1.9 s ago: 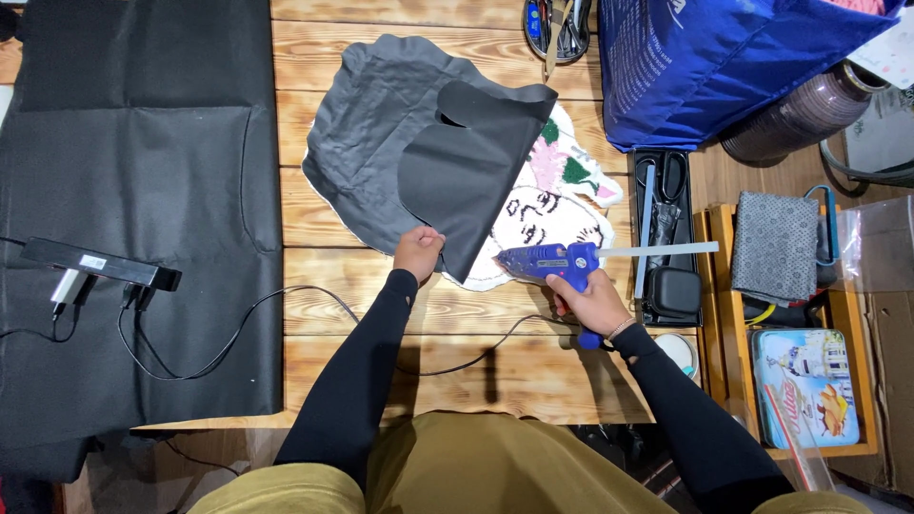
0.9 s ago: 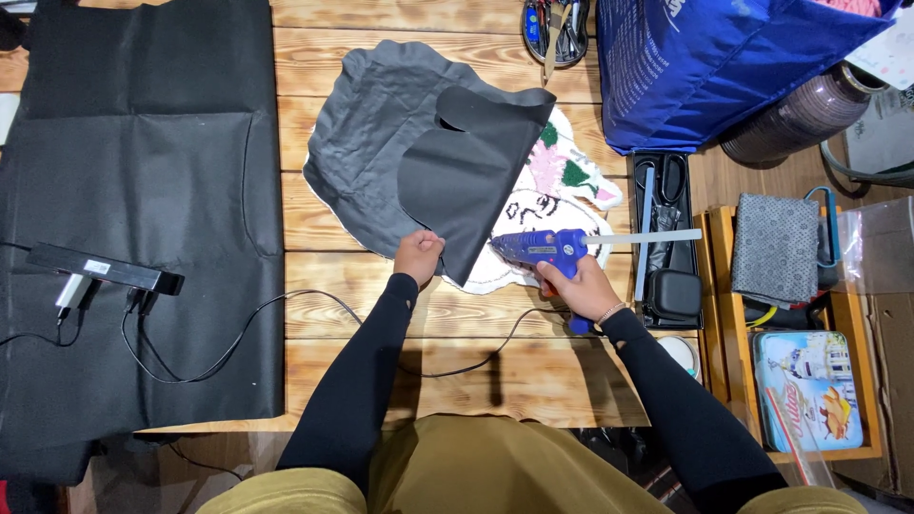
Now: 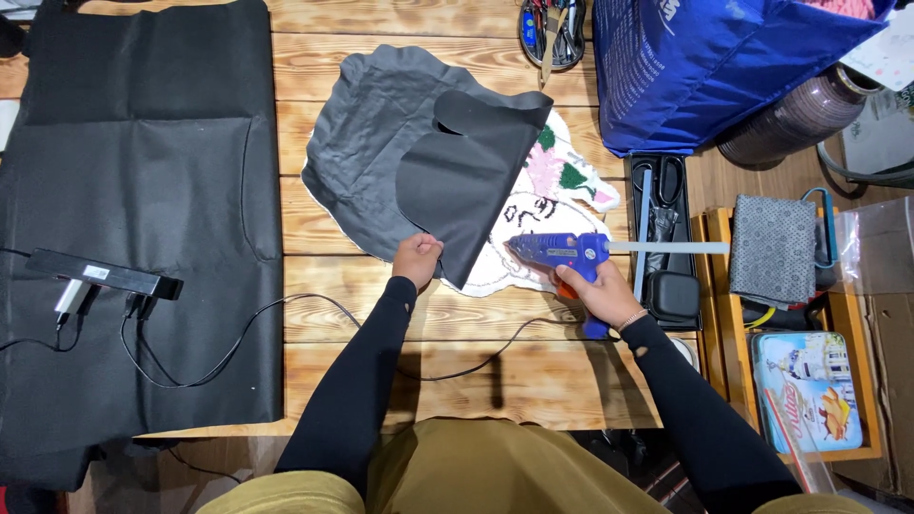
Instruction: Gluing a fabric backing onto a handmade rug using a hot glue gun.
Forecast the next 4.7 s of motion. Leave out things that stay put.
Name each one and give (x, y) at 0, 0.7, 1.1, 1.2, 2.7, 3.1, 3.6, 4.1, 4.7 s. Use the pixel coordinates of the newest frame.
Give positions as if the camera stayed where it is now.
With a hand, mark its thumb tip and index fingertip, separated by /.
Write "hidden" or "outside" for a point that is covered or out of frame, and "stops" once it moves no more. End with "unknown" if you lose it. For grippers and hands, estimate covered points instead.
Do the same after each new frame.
blue hot glue gun: (568, 253) (558, 249) (568, 260) (569, 263) (568, 212) (572, 222) (555, 231) (566, 216) (579, 193)
right hand: (561, 268)/(560, 269) (549, 266)/(553, 280) (559, 276)/(565, 289) (561, 279)/(566, 290) (555, 226)/(558, 240) (566, 238)/(562, 239) (546, 248)/(548, 262) (555, 231)/(558, 246) (566, 208)/(568, 222)

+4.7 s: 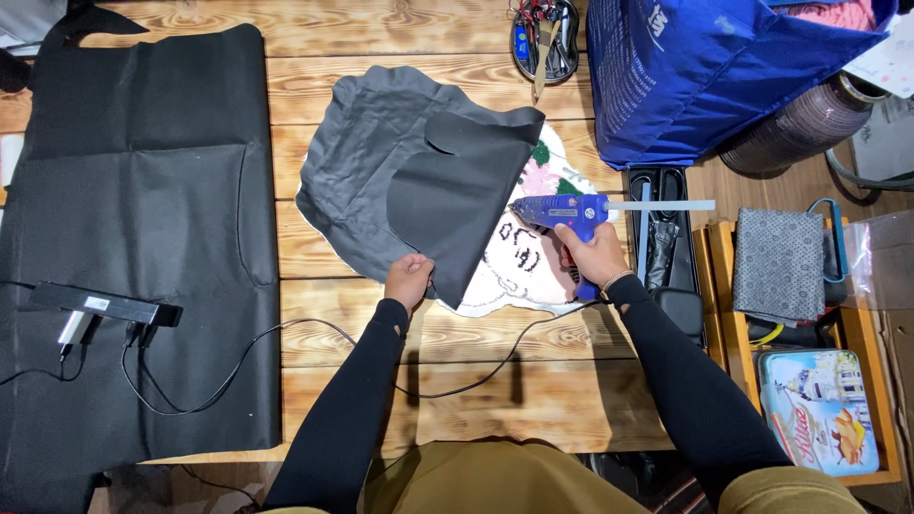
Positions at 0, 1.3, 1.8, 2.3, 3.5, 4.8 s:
blue hot glue gun: (570, 213) (589, 167) (594, 154) (602, 162) (593, 154) (590, 165)
right hand: (558, 228)/(560, 242) (576, 181)/(580, 187) (580, 168)/(585, 175) (587, 177)/(591, 190) (580, 170)/(586, 185) (582, 183)/(594, 203)

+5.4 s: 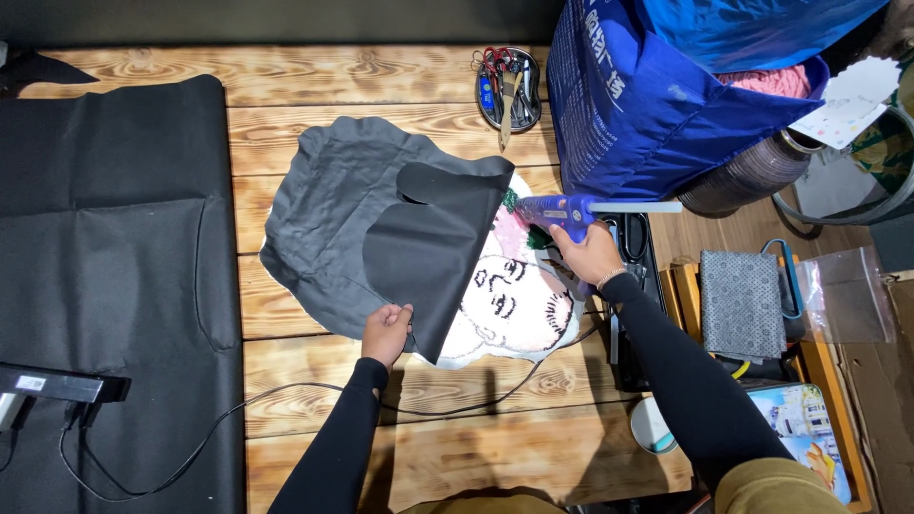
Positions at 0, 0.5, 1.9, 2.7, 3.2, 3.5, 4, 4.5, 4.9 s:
blue hot glue gun: (561, 213) (559, 224) (561, 248) (582, 243) (570, 230) (574, 232) (570, 243) (562, 246) (561, 255)
left hand: (410, 306)/(410, 317) (411, 308)/(412, 318) (581, 284)/(553, 266) (604, 302)/(563, 260) (588, 289)/(563, 274) (590, 291)/(566, 279) (588, 301)/(562, 288) (579, 306)/(554, 297) (578, 313)/(554, 303)
right hand: (553, 229)/(564, 237) (547, 241)/(560, 264) (623, 271)/(625, 260) (574, 257)/(567, 261) (560, 242)/(557, 241) (561, 247)/(558, 249) (558, 258)/(555, 261) (551, 263)/(546, 264) (550, 271)/(545, 275)

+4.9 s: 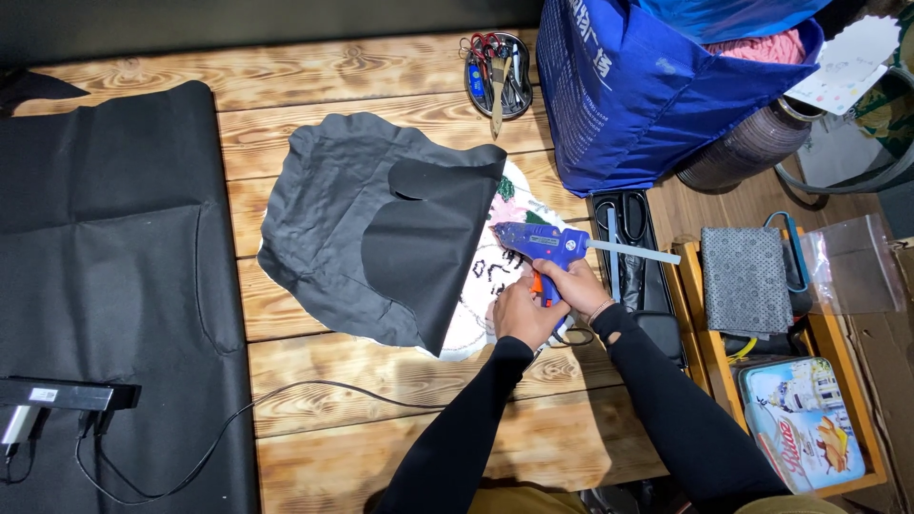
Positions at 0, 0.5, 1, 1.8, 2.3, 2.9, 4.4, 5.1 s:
blue hot glue gun: (548, 246) (548, 258) (544, 271) (536, 294) (535, 309) (534, 329) (556, 346) (565, 246)
left hand: (568, 303)/(543, 294) (567, 317)/(543, 306) (565, 331)/(541, 323) (557, 356)/(532, 343) (558, 372)/(534, 360) (559, 394)/(530, 371) (585, 422)/(547, 395) (585, 309)/(555, 282)
right hand: (538, 262)/(534, 266) (539, 275)/(534, 279) (536, 288)/(531, 293) (527, 313)/(521, 318) (528, 328)/(521, 334) (526, 348)/(521, 355) (549, 364)/(543, 362) (554, 253)/(551, 255)

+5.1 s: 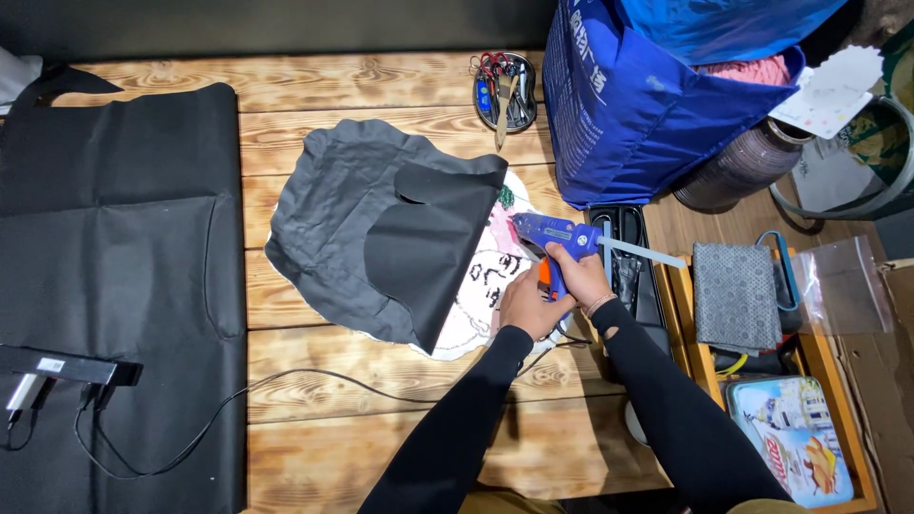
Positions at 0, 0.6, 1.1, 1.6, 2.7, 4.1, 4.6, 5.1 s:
blue hot glue gun: (561, 238) (556, 230) (557, 231) (555, 232) (548, 251) (564, 240) (561, 240) (558, 246)
left hand: (576, 298)/(550, 273) (571, 286)/(550, 275) (572, 287)/(554, 281) (570, 289)/(552, 285) (562, 310)/(545, 308) (571, 297)/(549, 286) (567, 301)/(546, 293) (564, 305)/(548, 300)
right hand: (551, 246)/(548, 248) (546, 238)/(543, 245) (547, 240)/(545, 247) (545, 241)/(543, 252) (538, 260)/(537, 270) (552, 248)/(548, 256) (547, 248)/(544, 253) (545, 255)/(542, 263)

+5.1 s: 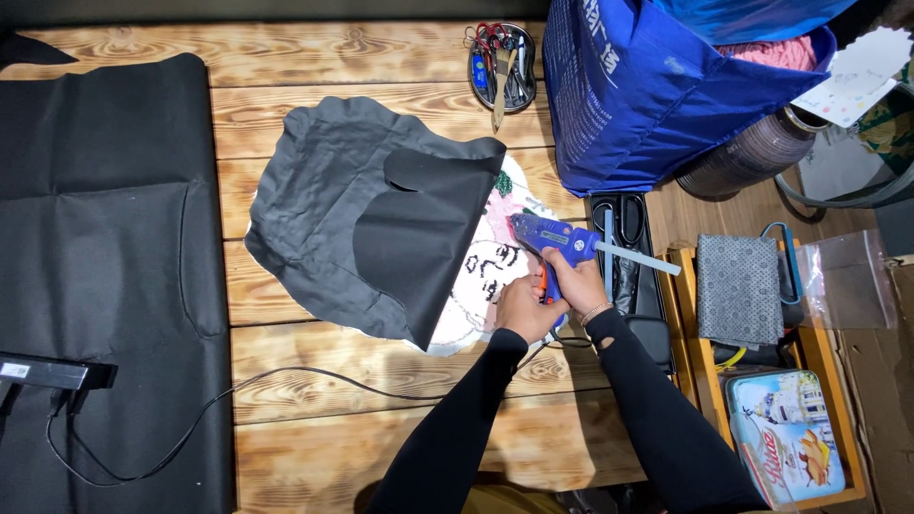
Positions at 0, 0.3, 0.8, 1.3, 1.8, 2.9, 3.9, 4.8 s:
blue hot glue gun: (561, 241) (560, 249) (559, 260) (566, 244) (557, 241) (545, 240) (564, 249) (570, 253)
left hand: (567, 304)/(550, 298) (565, 309)/(550, 303) (567, 322)/(550, 310) (540, 311)/(497, 276) (427, 268)/(411, 256) (410, 264)/(381, 260) stops
right hand: (547, 251)/(544, 259) (544, 262)/(539, 272) (541, 274)/(538, 282) (554, 262)/(552, 262) (544, 257)/(544, 266) (531, 257)/(529, 268) (549, 265)/(550, 279) (558, 269)/(555, 269)

